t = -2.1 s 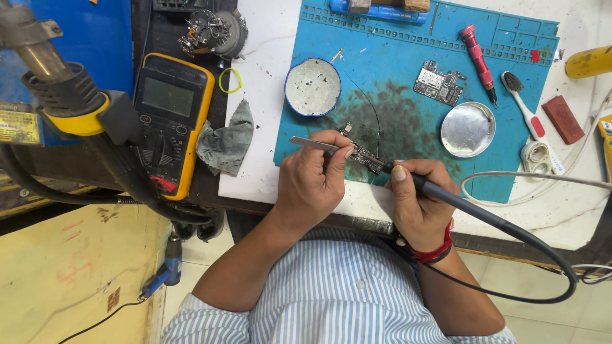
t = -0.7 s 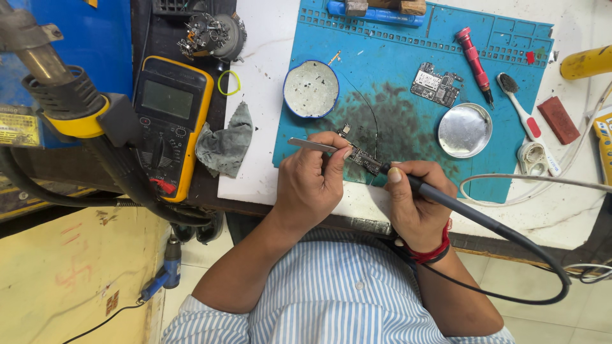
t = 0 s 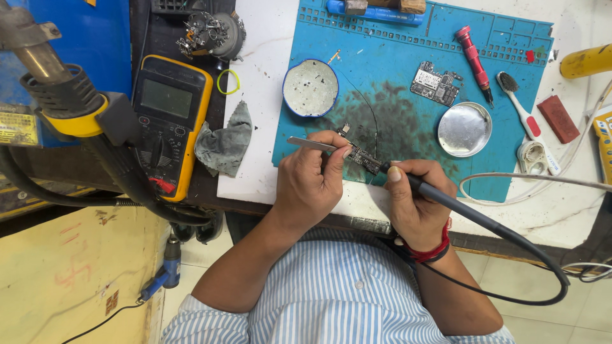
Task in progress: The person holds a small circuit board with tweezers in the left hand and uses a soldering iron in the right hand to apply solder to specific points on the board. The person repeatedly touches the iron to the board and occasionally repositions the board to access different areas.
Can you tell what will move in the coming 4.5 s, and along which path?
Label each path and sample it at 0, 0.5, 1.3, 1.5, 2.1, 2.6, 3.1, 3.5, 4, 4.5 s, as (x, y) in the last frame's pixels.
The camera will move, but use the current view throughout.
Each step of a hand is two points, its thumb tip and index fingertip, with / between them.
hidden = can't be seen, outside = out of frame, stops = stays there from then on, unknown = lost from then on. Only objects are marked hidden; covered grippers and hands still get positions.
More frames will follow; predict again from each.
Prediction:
dark soldering iron with cord: (431, 192) (432, 192) (430, 192) (430, 193) (428, 193) (426, 193) (384, 187) (386, 191) (384, 187) (422, 202)
small narrow black circuit board: (361, 157) (361, 157) (361, 157) (361, 157) (360, 156) (359, 157) (354, 150) (357, 151) (355, 144) (360, 150)
right hand: (394, 170)/(398, 166) (393, 170)/(399, 166) (392, 171)/(397, 167) (392, 170)/(396, 168) (391, 172)/(394, 168) (391, 172)/(395, 168) (370, 166)/(373, 143) (377, 163)/(377, 145) (365, 164)/(377, 134) (393, 174)/(403, 166)

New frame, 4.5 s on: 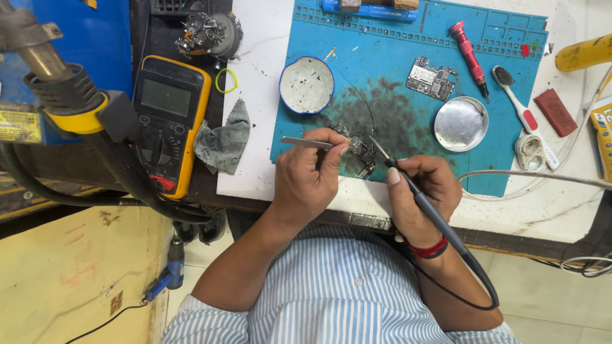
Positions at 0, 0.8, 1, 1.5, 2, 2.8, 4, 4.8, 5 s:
right hand: (393, 172)/(402, 165) (381, 175)/(391, 175) (381, 175)/(390, 176) (383, 176)/(392, 170) (377, 176)/(387, 174) (377, 176)/(386, 174) (380, 171)/(388, 170) stops

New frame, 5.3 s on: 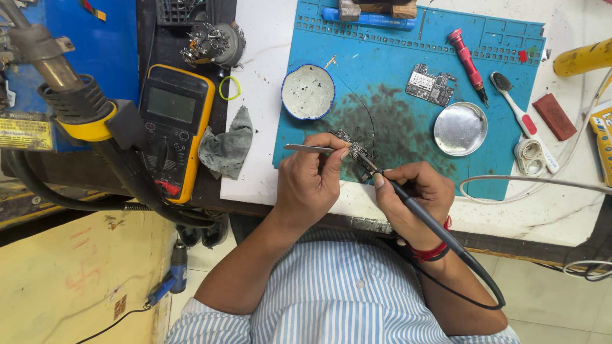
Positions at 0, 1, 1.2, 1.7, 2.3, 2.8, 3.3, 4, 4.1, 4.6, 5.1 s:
dark soldering iron with cord: (416, 208) (413, 207) (413, 207) (421, 207) (426, 197) (424, 209) stops
metal tweezers: (316, 149) (316, 149) (316, 149) (315, 149) (316, 149) (320, 160) stops
right hand: (380, 176)/(390, 176) (380, 177)/(388, 175) (379, 178)/(387, 175) (388, 175)/(397, 170) (388, 170)/(395, 163) (385, 180)/(393, 176) stops

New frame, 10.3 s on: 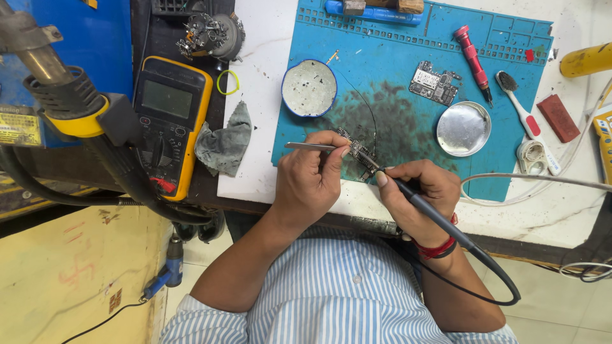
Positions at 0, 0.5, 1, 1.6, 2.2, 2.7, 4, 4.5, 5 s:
dark soldering iron with cord: (421, 204) (420, 203) (419, 203) (421, 202) (421, 201) (407, 196) (423, 195) (419, 210) (419, 210)
metal tweezers: (317, 147) (317, 146) (316, 147) (316, 146) (316, 147) (317, 147) (305, 138) (317, 143) (319, 144)
right hand: (383, 174)/(391, 172) (382, 173)/(390, 171) (381, 174)/(389, 172) (384, 172)/(392, 171) (385, 171)/(393, 169) (386, 165)/(393, 148) (395, 164)/(403, 151) (379, 179)/(389, 178) (378, 179)/(389, 176)

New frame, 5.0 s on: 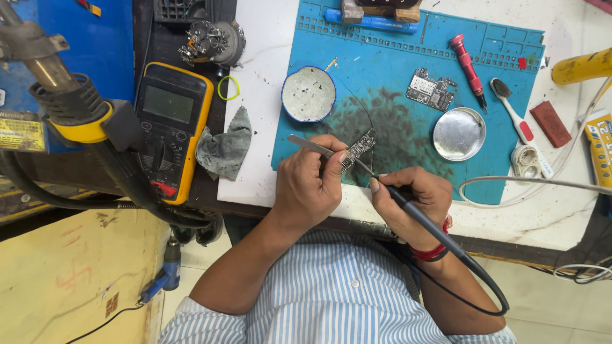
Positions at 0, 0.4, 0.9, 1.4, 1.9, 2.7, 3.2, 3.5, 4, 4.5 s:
dark soldering iron with cord: (416, 213) (415, 211) (413, 210) (414, 210) (413, 211) (412, 210) (420, 205) (433, 201) (382, 172) (426, 176)
metal tweezers: (318, 148) (316, 147) (316, 146) (317, 147) (316, 148) (316, 149) (315, 143) (303, 139) (292, 134) (305, 139)
left hand: (343, 151)/(338, 149) (343, 150)/(337, 146) (343, 150)/(336, 147) (343, 150)/(337, 146) (342, 151)/(336, 148) (342, 152)/(337, 148) (342, 148)/(336, 144) (337, 140)/(332, 136) (322, 132)/(318, 121) (339, 139)/(335, 132)
right hand: (375, 182)/(386, 180) (375, 181)/(385, 179) (375, 180)/(384, 178) (375, 180)/(383, 177) (374, 179)/(382, 175) (372, 179)/(380, 175) (385, 172)/(394, 168) (402, 164)/(409, 165) (378, 153)/(368, 123) (401, 163)/(427, 133)

